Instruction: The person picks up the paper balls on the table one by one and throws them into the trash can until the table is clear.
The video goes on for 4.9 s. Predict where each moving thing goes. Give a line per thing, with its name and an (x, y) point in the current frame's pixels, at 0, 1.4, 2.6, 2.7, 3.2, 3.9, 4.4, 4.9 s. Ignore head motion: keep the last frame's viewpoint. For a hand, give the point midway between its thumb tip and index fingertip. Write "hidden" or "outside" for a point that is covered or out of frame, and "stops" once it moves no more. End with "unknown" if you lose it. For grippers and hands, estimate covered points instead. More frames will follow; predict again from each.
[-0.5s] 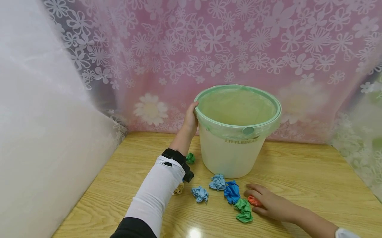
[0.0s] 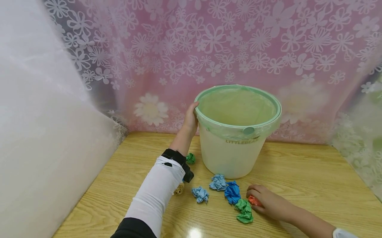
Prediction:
coral pink paper ball: (254, 200) (267, 196) (294, 118) (293, 111) (283, 86) (259, 90) hidden hidden
right hand: (250, 201) (264, 200) (283, 126) (282, 119) (272, 92) (254, 90) (247, 92) (258, 88)

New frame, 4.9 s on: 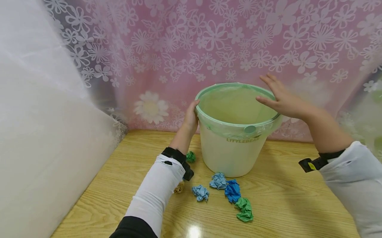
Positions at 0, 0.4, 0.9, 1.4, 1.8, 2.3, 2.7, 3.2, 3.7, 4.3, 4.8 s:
green paper ball: (244, 210) (244, 210) (244, 210) (244, 210) (244, 210) (244, 210) (243, 209) (245, 213) (253, 216) (263, 193) (274, 166)
right hand: (260, 87) (269, 89) (284, 117) (276, 159) (249, 193) (240, 212) (240, 212) (242, 217) (252, 220) (260, 198) (269, 169)

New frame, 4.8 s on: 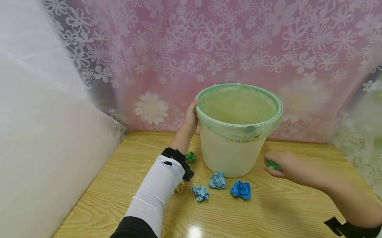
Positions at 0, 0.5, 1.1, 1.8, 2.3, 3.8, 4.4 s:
green paper ball: (273, 165) (286, 128) (283, 86) (253, 99) hidden hidden hidden
right hand: (269, 169) (275, 132) (273, 88) (247, 101) (249, 95) (261, 160) (240, 188)

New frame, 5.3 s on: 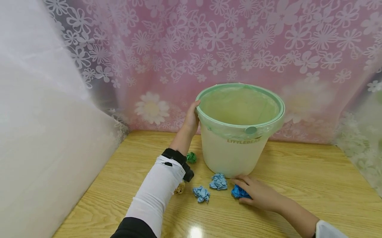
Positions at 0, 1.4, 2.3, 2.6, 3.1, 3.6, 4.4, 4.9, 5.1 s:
dark blue paper ball: (240, 192) (245, 197) (253, 179) (259, 166) (272, 116) (267, 89) hidden hidden hidden
right hand: (236, 190) (244, 199) (255, 184) (259, 170) (264, 118) (263, 86) (259, 91) (283, 96) (286, 101)

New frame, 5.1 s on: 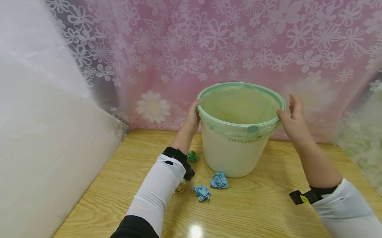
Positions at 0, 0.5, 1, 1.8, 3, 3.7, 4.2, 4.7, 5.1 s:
orange paper ball: hidden hidden hidden (163, 189) (164, 178) (167, 170) (177, 155) (185, 131) (194, 115)
left hand: (206, 103) (205, 103) (199, 104) (172, 158) (170, 174) (175, 168) (184, 152) (191, 125) (199, 108)

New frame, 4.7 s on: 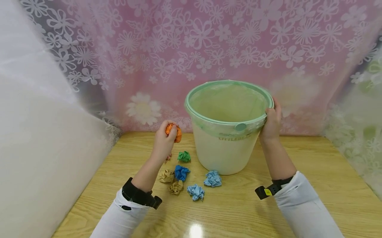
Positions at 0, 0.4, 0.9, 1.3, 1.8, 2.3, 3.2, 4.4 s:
orange paper ball: (174, 132) (181, 116) (193, 94) (204, 87) (215, 95) hidden hidden hidden
left hand: (180, 126) (187, 108) (199, 87) (211, 81) (224, 91) (223, 80) (181, 99) (175, 144)

